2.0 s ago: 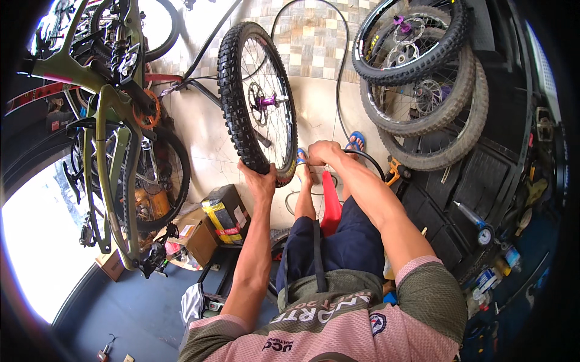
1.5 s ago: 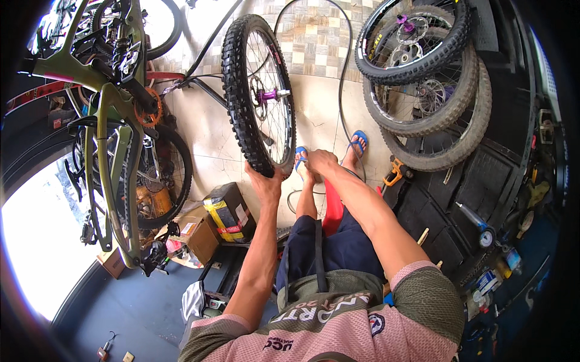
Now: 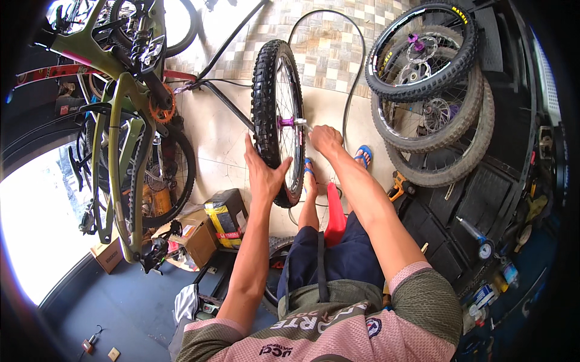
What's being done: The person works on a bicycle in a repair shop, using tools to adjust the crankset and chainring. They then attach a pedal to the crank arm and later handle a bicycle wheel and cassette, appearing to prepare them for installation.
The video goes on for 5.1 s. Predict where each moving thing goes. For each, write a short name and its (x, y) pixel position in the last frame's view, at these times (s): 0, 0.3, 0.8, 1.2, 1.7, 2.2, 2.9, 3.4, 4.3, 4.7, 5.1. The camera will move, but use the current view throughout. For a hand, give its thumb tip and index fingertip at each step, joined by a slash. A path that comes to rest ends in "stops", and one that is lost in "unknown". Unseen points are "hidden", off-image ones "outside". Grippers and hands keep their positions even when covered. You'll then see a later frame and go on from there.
knobby-tired bicycle wheel with purple hub: (279, 123) (277, 126) (276, 126) (264, 128) (264, 133) (232, 211) (233, 274) (255, 264) hidden hidden hidden
metal air blow gun with black hose: (311, 129) (316, 136) (308, 137) (298, 111) (299, 93) (400, 170) (355, 137) (345, 151) (421, 238) (411, 244) (401, 250)
left hand: (287, 160)/(245, 135) (280, 172)/(250, 151) (281, 178)/(255, 167) (257, 145)/(231, 130) (257, 155)/(230, 138) (262, 220)/(238, 207) (255, 277)/(239, 279) (280, 287)/(273, 282) (333, 135)/(316, 127) (521, 257)/(526, 241) (520, 235)/(520, 226)
right hand: (311, 134)/(317, 138) (317, 139)/(322, 141) (310, 141)/(319, 143) (298, 118)/(306, 115) (301, 99)/(311, 99) (396, 173)/(404, 171) (351, 144)/(362, 135) (341, 159)/(356, 150) (410, 247)/(415, 242) (410, 244)/(410, 242) (398, 252)/(394, 251)

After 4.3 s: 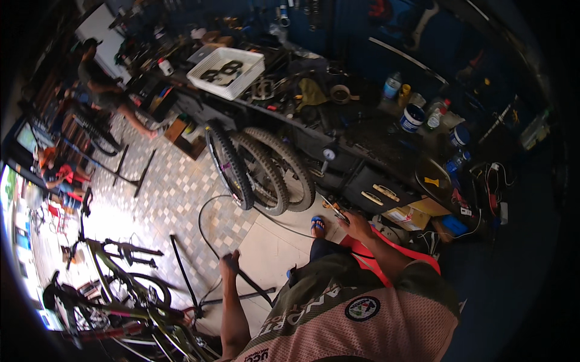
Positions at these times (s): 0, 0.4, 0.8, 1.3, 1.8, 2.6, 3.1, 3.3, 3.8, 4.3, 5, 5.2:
metal air blow gun with black hose: (335, 210) (350, 215) (360, 222) (358, 214) (361, 211) (301, 197) (253, 233) (242, 237) (243, 241) (246, 244) (211, 287) (212, 287)
black bicycle cassette: hidden (373, 99) (373, 99) (369, 97) (375, 71) (262, 201) (234, 266) (225, 273) (229, 269) (226, 281) (226, 290) (228, 290)
left hand: (238, 251)/(235, 257) (345, 108)/(337, 103) (365, 90)/(361, 90) (358, 80)/(356, 82) (371, 63)/(367, 63) (261, 220)/(258, 212) (234, 298)/(220, 297) (215, 304)/(226, 283) (216, 291)/(222, 273) (217, 290)/(222, 287) (214, 298)/(220, 292) (216, 296)/(221, 292)
right hand: (338, 220)/(341, 214) (346, 217)/(350, 216) (357, 226)/(360, 229) (355, 219)/(358, 222) (358, 217)/(361, 219) (285, 174)/(282, 190) (252, 246)/(249, 237) (242, 252)/(239, 241) (239, 252)/(240, 248) (244, 248)/(251, 237) (215, 288)/(219, 283) (217, 288)/(221, 283)

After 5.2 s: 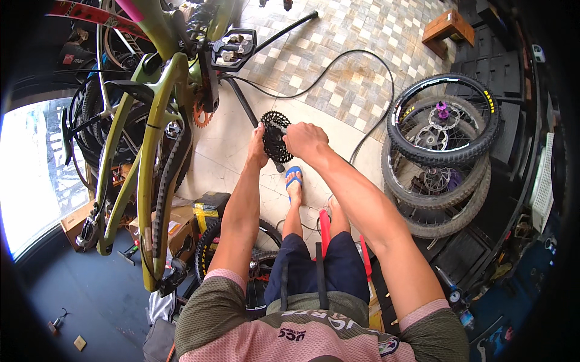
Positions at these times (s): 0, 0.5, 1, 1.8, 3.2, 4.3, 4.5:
metal air blow gun with black hose: (282, 129) (294, 162) (299, 159) (286, 150) (312, 141) (312, 150) (312, 157)
left hand: (259, 122)/(267, 124) (264, 127)/(258, 128) (265, 129)/(265, 130) (262, 134)/(276, 133) (267, 129)/(275, 129) (263, 127)/(273, 125) (262, 127)/(271, 126)
right hand: (286, 144)/(294, 143) (296, 163)/(299, 170) (300, 160)/(304, 165) (292, 153)/(294, 159) (312, 142)/(315, 147) (312, 155)/(315, 156) (314, 161)/(317, 163)

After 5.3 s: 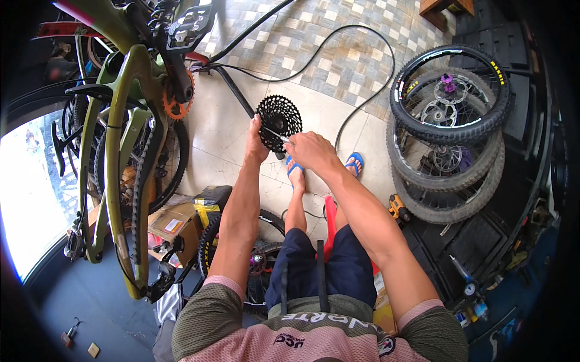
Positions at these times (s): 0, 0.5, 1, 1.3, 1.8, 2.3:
metal air blow gun with black hose: (284, 138) (288, 144) (282, 139) (284, 137) (335, 120) (346, 130)
black bicycle cassette: (278, 122) (272, 126) (272, 128) (273, 126) (302, 133) (299, 131)
left hand: (254, 115)/(265, 113) (252, 115)/(258, 118) (256, 116)/(260, 118) (264, 122)/(260, 118) (306, 162)/(293, 128) (254, 133)/(281, 124)
right hand: (289, 147)/(297, 149) (288, 151)/(299, 154) (283, 149)/(293, 151) (289, 143)/(296, 145) (318, 128)/(324, 127) (332, 137)/(337, 137)

